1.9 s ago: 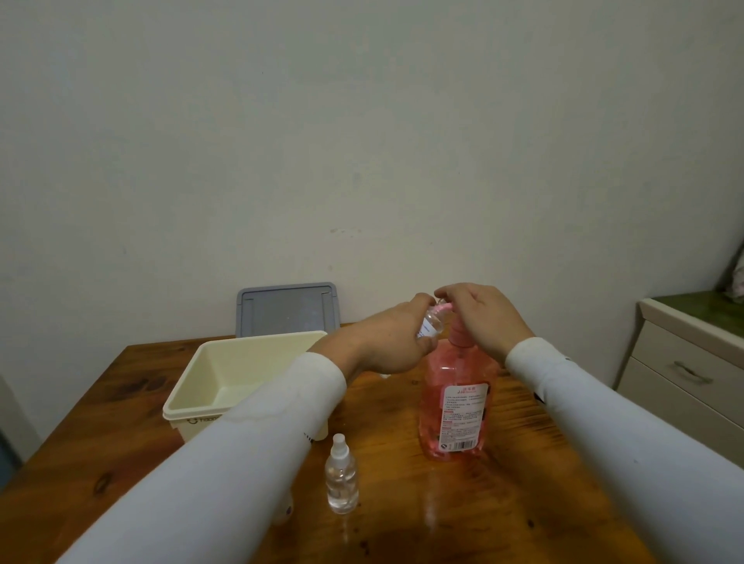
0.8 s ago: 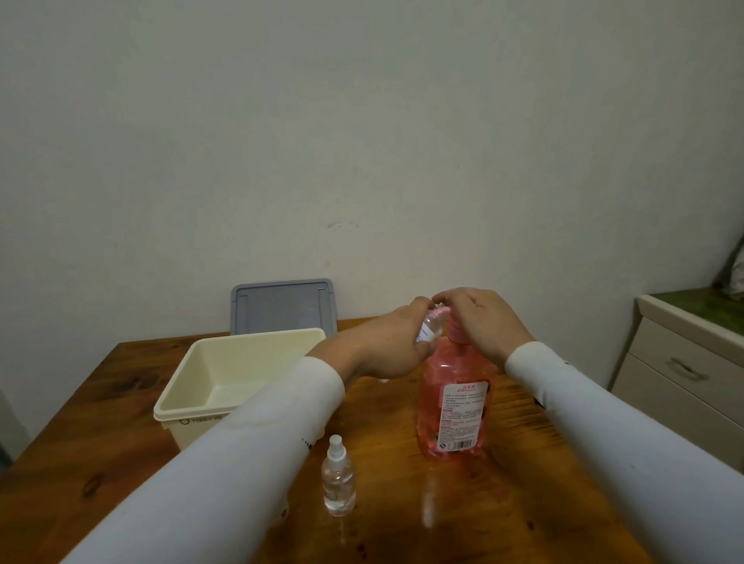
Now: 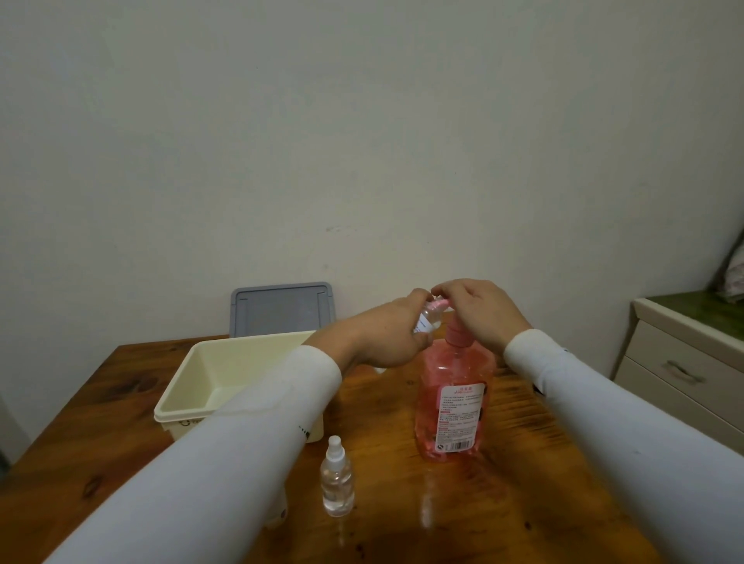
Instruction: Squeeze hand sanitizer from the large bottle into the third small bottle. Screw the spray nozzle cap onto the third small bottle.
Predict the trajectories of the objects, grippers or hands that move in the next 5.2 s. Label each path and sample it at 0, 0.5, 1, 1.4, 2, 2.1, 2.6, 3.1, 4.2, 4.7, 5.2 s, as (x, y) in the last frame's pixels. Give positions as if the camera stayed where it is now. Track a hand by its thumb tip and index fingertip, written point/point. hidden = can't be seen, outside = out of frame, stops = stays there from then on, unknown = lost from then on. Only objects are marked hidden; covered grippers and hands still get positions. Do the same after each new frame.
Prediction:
small clear bottle with white label: (424, 322) (422, 325) (423, 325) (422, 332) (423, 328) (423, 323) (421, 325) (413, 335) (331, 330) (187, 397) (53, 500)
left hand: (433, 332)/(432, 296) (435, 332)/(433, 296) (434, 335)/(433, 297) (434, 340)/(432, 304) (436, 337)/(434, 301) (434, 333)/(433, 296) (435, 332)/(434, 294) (433, 344)/(428, 307) (353, 324)/(341, 284) (210, 387)/(195, 338) (97, 477)/(84, 437)
right hand: (449, 285)/(430, 290) (450, 285)/(430, 291) (450, 287)/(430, 293) (449, 296)/(429, 301) (450, 292)/(429, 297) (450, 284)/(430, 289) (450, 282)/(431, 288) (446, 271)/(444, 295) (406, 258)/(407, 247) (233, 428)/(237, 392) outside/(155, 555)

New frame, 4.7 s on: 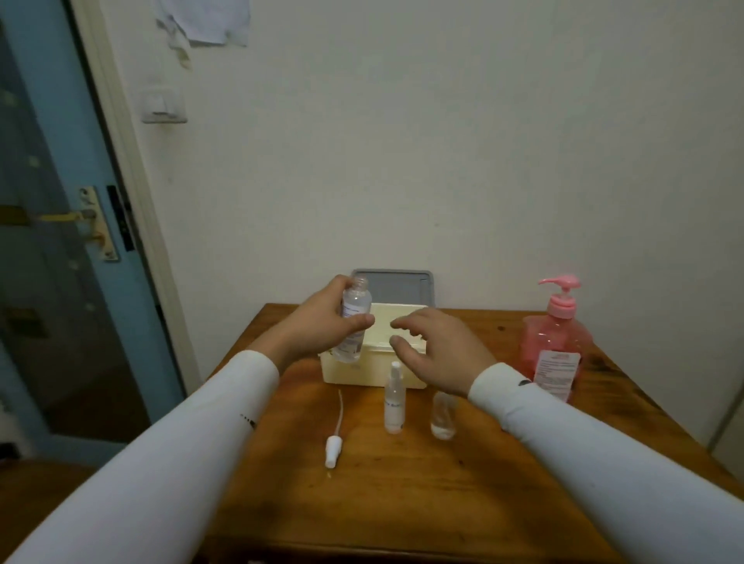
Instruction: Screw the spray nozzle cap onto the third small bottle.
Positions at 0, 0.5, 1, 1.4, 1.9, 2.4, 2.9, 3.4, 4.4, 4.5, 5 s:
small clear bottle with white label: (353, 320) (275, 368) (263, 377) (278, 376) (297, 375) (314, 366) (328, 370) (345, 373) stops
white spray nozzle cap with tube: (334, 448) (326, 453) (301, 424) (330, 283) (343, 270) (332, 311) (351, 326) (373, 325) (367, 333) stops
left hand: (372, 313)/(358, 283) (300, 360)/(290, 336) (284, 371)/(275, 345) (301, 369)/(292, 345) (318, 377)/(315, 347) (338, 366)/(331, 336) (352, 372)/(350, 342) (370, 373)/(367, 343) (362, 373)/(360, 346) stops
right hand: (388, 339)/(385, 322) (332, 441)/(315, 428) (311, 422)/(297, 413) (326, 288)/(328, 277) (339, 274)/(342, 265) (328, 317)/(328, 294) (340, 333)/(340, 315) (345, 314)/(359, 331) (351, 332)/(359, 340) (352, 339)/(362, 345) (350, 332)/(359, 337)

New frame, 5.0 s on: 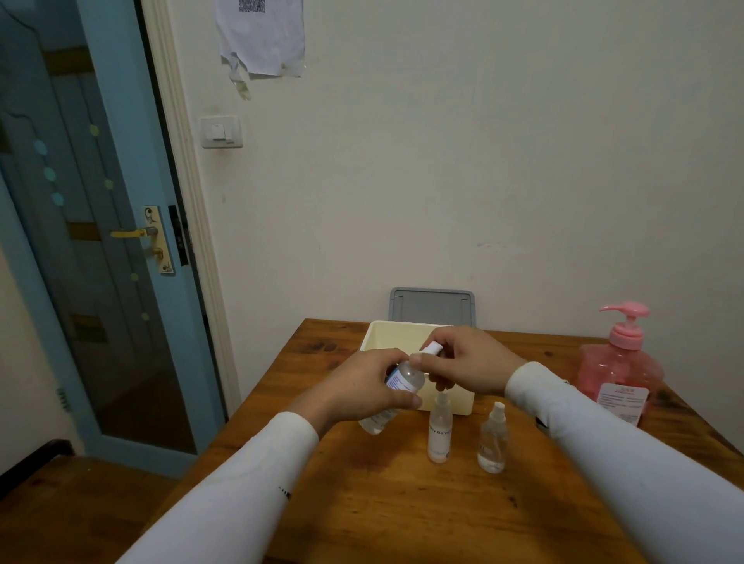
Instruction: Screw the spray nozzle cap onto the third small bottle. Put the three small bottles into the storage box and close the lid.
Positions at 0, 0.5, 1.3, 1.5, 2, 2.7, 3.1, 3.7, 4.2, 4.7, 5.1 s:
small clear bottle with white label: (398, 390) (397, 385) (420, 381) (418, 376) (401, 364) (401, 373) (405, 345) (444, 345) (456, 371) stops
white spray nozzle cap with tube: (429, 352) (426, 345) (427, 314) (426, 310) (417, 313) (417, 321) (409, 300) (446, 308) (456, 349) (460, 355) hidden
left hand: (422, 395)/(418, 364) (426, 387)/(418, 357) (429, 359)/(440, 348) (430, 354)/(438, 342) (425, 348)/(416, 335) (425, 361)/(413, 348) (424, 329)/(411, 319) (458, 327)/(447, 328) (466, 365)/(447, 366) (462, 369)/(453, 372) (459, 357)/(451, 365)
right hand: (410, 353)/(417, 358) (413, 352)/(412, 346) (420, 316)/(394, 325) (417, 312)/(398, 327) (406, 312)/(399, 333) (410, 313)/(403, 340) (473, 290)/(463, 299) (507, 314)/(500, 313) (508, 321)/(502, 323) (510, 331)/(503, 333) (514, 331)/(507, 334)

